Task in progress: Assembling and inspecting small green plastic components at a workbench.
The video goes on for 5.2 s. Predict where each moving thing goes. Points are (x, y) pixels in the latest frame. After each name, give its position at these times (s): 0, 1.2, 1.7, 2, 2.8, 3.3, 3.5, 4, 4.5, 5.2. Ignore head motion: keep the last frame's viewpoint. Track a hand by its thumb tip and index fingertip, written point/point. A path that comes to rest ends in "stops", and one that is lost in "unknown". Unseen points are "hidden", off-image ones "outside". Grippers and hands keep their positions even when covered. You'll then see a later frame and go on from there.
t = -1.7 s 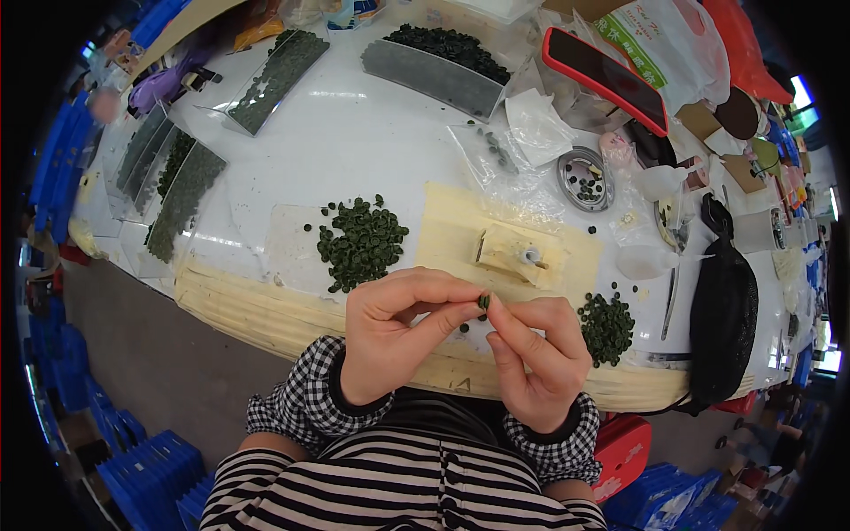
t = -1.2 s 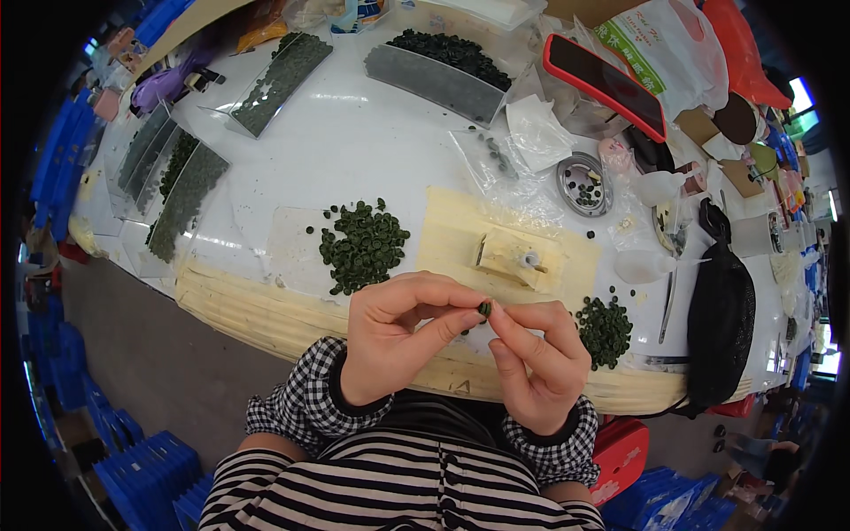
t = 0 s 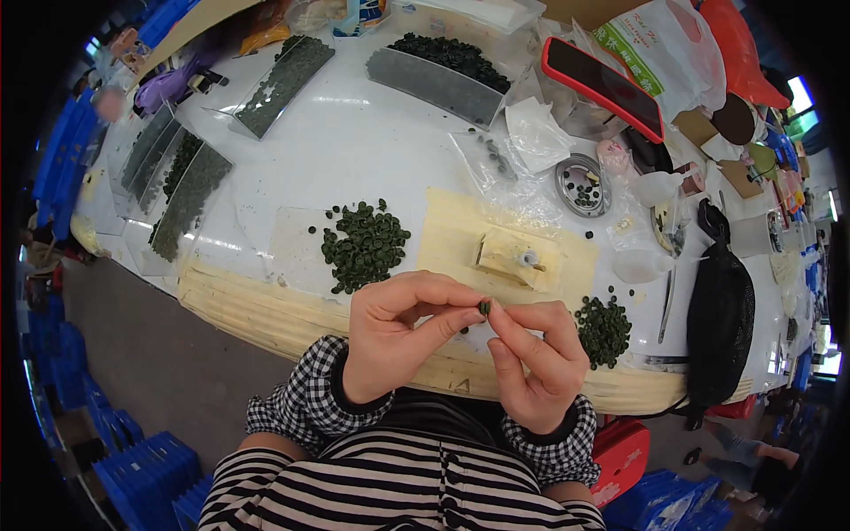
small green plastic disc: (483, 307) (495, 333) hidden hidden hidden hidden hidden hidden hidden hidden
small green plastic disc: hidden hidden hidden hidden hidden (466, 327) (469, 326) (477, 322) stops
small green plastic disc: hidden hidden hidden hidden hidden (502, 334) (496, 328) (497, 325) (487, 325) (487, 320)
left hand: (465, 319)/(476, 299) (477, 341)/(486, 327) (400, 298)/(405, 283) (378, 301)/(379, 287) (386, 277)/(388, 269) (443, 328)/(457, 317) (469, 339)/(484, 327) (471, 336)/(482, 316) (468, 342)/(477, 318) (468, 330)/(483, 311)
right hand: (487, 338)/(489, 305) (549, 334)/(559, 316) (540, 333)/(547, 327) (530, 331)/(533, 316) (520, 340)/(522, 328) (497, 345)/(504, 332) (491, 341)/(496, 325) (500, 336)/(498, 320) (486, 336)/(494, 324) (496, 344)/(491, 321)

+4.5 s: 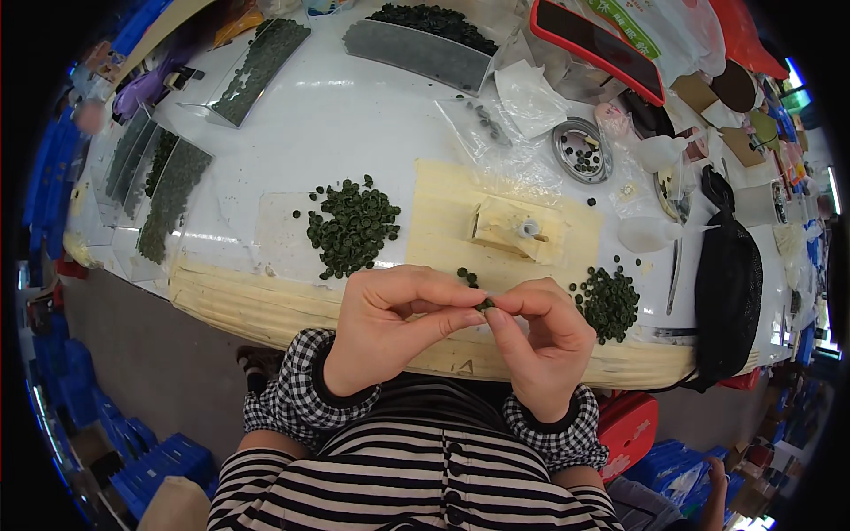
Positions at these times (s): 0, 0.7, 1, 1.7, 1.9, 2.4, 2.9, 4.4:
left hand: (468, 322)/(477, 297) (467, 310)/(483, 288) (462, 305)/(472, 283) (463, 307)/(475, 288) (465, 311)/(478, 292) (463, 311)/(476, 292) (464, 311)/(476, 293) (461, 302)/(475, 287)

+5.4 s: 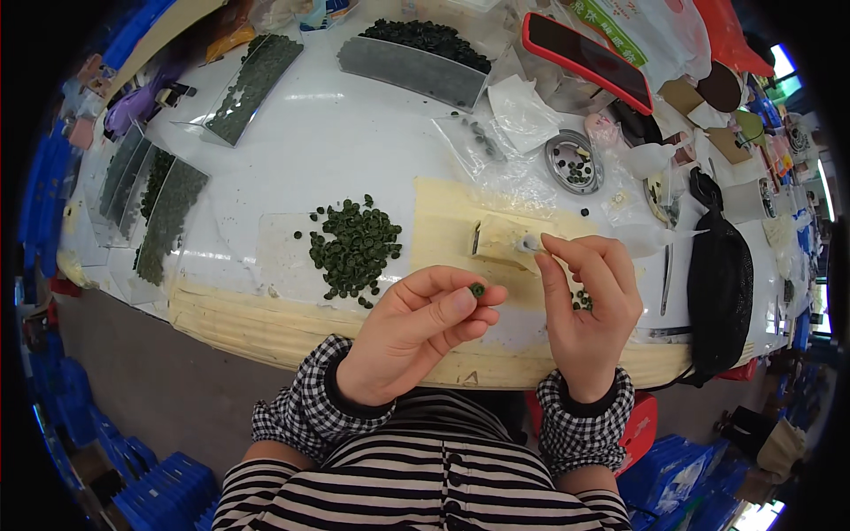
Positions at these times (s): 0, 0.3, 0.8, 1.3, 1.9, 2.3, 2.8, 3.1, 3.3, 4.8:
thin applicator needle with tan handle: (542, 250) (560, 288) (541, 285) (533, 282) (546, 243) (541, 250) stops
right hand: (547, 260)/(557, 238) (564, 285)/(570, 272) (541, 282)/(546, 266) (532, 278)/(538, 266) (551, 247)/(563, 238) (510, 319)/(512, 286) (488, 328)/(482, 294) (486, 331)/(480, 301) (485, 332)/(480, 302) (487, 331)/(484, 296)

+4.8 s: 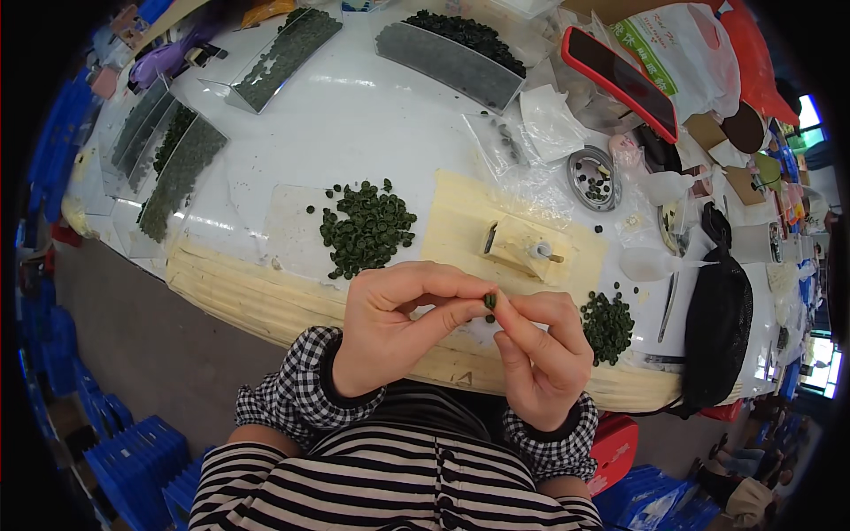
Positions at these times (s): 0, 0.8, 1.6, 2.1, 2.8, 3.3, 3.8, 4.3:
small green plastic disc: (489, 301) (489, 300) (489, 300) (492, 297) (500, 288) (500, 284) (496, 295) (495, 297)
small green plastic disc: (493, 301) (493, 300) (493, 300) (496, 297) (503, 288) (502, 284) (500, 296) (499, 297)

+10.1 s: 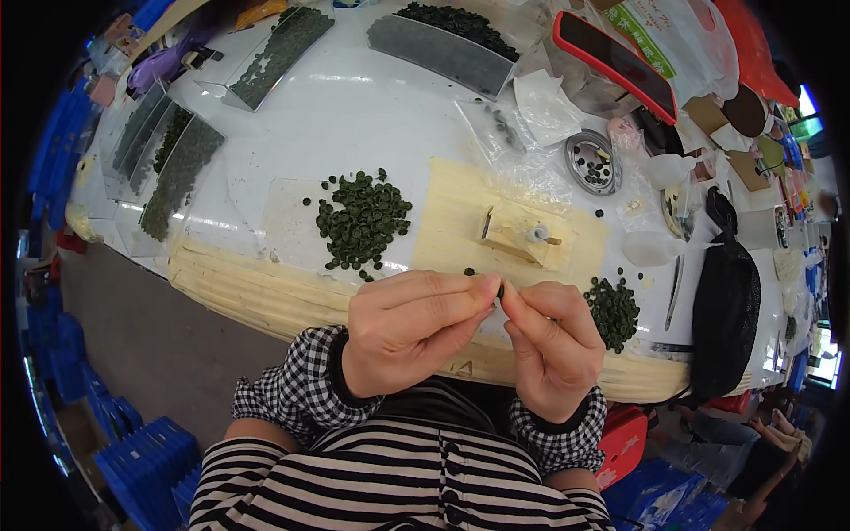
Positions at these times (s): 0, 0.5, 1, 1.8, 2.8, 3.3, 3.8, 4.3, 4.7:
left hand: (477, 309)/(492, 286) (474, 305)/(490, 275) (473, 304)/(486, 277) (476, 303)/(486, 275) (474, 300)/(488, 275) (472, 299)/(482, 269) (475, 302)/(491, 267) (473, 302)/(487, 275) (474, 302)/(486, 278)

